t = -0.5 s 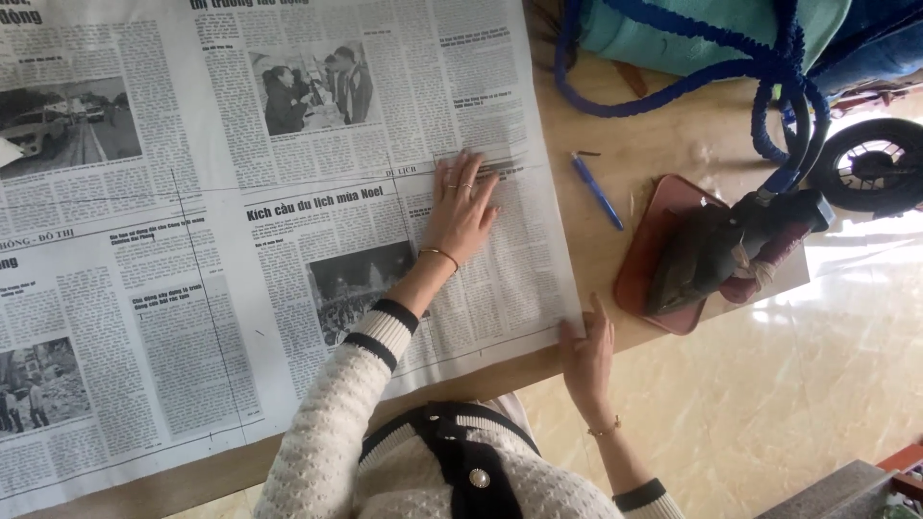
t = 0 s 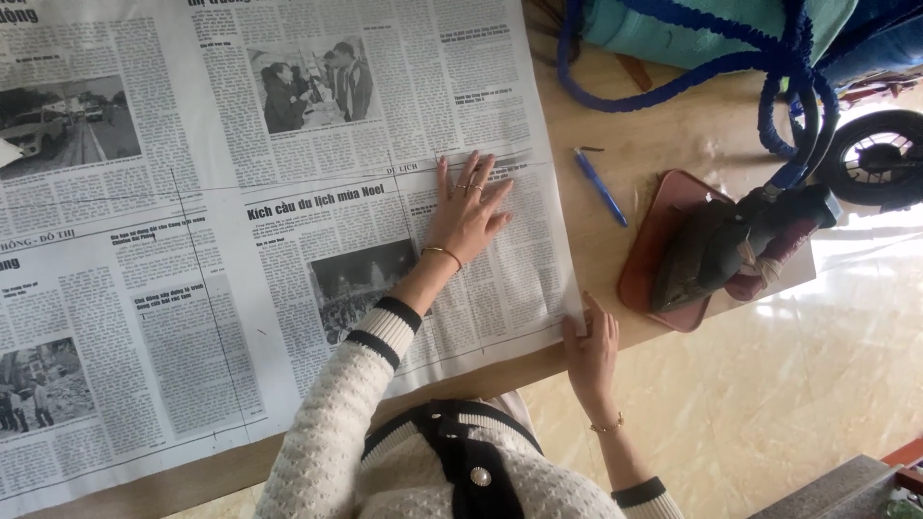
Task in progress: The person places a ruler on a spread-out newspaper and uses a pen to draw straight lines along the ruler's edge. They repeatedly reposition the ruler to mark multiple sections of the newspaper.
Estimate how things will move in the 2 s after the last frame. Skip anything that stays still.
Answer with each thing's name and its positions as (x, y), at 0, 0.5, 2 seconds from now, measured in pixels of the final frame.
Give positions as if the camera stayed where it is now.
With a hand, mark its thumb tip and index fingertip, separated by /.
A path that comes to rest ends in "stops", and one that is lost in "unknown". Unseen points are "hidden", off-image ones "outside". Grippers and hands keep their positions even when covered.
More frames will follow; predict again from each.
left hand: (510, 217)/(512, 183) (508, 288)/(505, 243) (459, 331)/(412, 323)
right hand: (568, 322)/(587, 296) (568, 320)/(584, 296) (524, 35)/outside

